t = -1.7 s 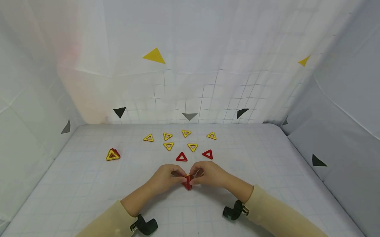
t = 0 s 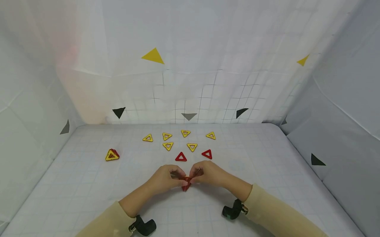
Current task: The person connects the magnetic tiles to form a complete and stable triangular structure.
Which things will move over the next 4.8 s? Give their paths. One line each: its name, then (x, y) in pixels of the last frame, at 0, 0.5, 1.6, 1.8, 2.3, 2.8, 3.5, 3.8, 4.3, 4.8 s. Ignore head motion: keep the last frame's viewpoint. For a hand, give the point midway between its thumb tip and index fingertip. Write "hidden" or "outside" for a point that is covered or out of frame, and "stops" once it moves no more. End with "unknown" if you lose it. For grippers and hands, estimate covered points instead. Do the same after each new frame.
red and yellow magnetic tile pyramid: (186, 184) (186, 183) (167, 164) (165, 161) (162, 157) (160, 155) stops
left hand: (191, 181) (190, 181) (170, 162) (168, 159) (164, 154) (163, 152) (159, 147) (155, 142) (152, 136) (154, 138)
right hand: (195, 181) (197, 178) (212, 160) (214, 157) (213, 154) (212, 155) (212, 156) stops

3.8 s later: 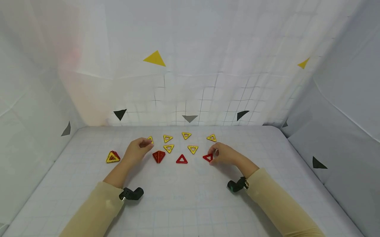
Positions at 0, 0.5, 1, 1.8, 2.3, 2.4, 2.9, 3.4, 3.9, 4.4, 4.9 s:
red triangular magnetic tile: (208, 157) (209, 158) (209, 159) (210, 163) (211, 167) (211, 167) (208, 173) (205, 178) (203, 179) (202, 179) (196, 184)
yellow triangular magnetic tile: (150, 140) (149, 140) (148, 140) (147, 147) (145, 155) (144, 158) (153, 174) (167, 181) (175, 184) (178, 185) (184, 186)
left hand: (156, 144) (153, 138) (155, 140) (153, 148) (151, 157) (151, 160) (161, 177) (175, 184) (183, 187) (184, 187) (189, 189)
right hand: (213, 159) (213, 161) (213, 161) (214, 166) (214, 170) (214, 170) (212, 177) (206, 181) (205, 183) (206, 181) (201, 185)

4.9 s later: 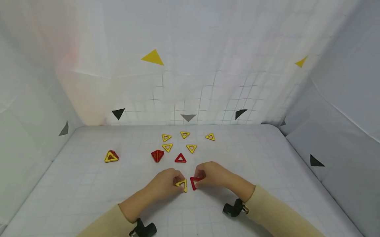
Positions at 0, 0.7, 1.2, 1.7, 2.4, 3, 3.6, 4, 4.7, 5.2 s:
left hand: (188, 187) (189, 187) (190, 187) (190, 187) (191, 186) (192, 186) (187, 167) (186, 157) (189, 158) (189, 162)

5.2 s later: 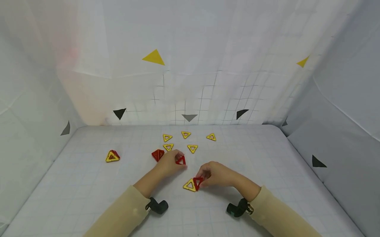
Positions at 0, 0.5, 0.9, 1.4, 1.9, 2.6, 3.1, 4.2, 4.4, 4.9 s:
red triangular magnetic tile: (181, 161) (178, 166) (176, 166) (177, 168) (182, 174) (178, 177) (180, 178) (188, 184) stops
left hand: (190, 162) (187, 167) (186, 168) (185, 169) (188, 174) (182, 176) (183, 178) (191, 183) stops

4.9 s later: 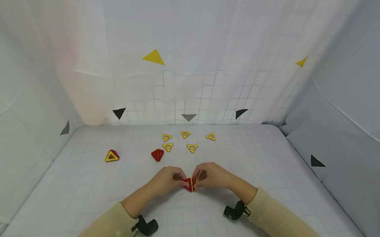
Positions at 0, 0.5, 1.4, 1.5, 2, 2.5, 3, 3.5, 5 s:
red triangular magnetic tile: (194, 183) (192, 183) (190, 182) (190, 182) (190, 182) (189, 181) (189, 181) (187, 180) (185, 179)

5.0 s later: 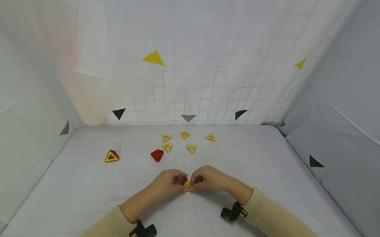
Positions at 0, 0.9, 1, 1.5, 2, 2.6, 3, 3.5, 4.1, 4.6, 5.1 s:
yellow triangular magnetic tile: (210, 137) (210, 137) (210, 137) (210, 137) (210, 137) (211, 140) (210, 148) (209, 157) (203, 171) (197, 179) (194, 180)
right hand: (195, 189) (212, 152) (213, 148) (216, 136) (214, 136) (215, 140) (215, 145) (213, 155) (208, 169) (203, 177) (199, 179)

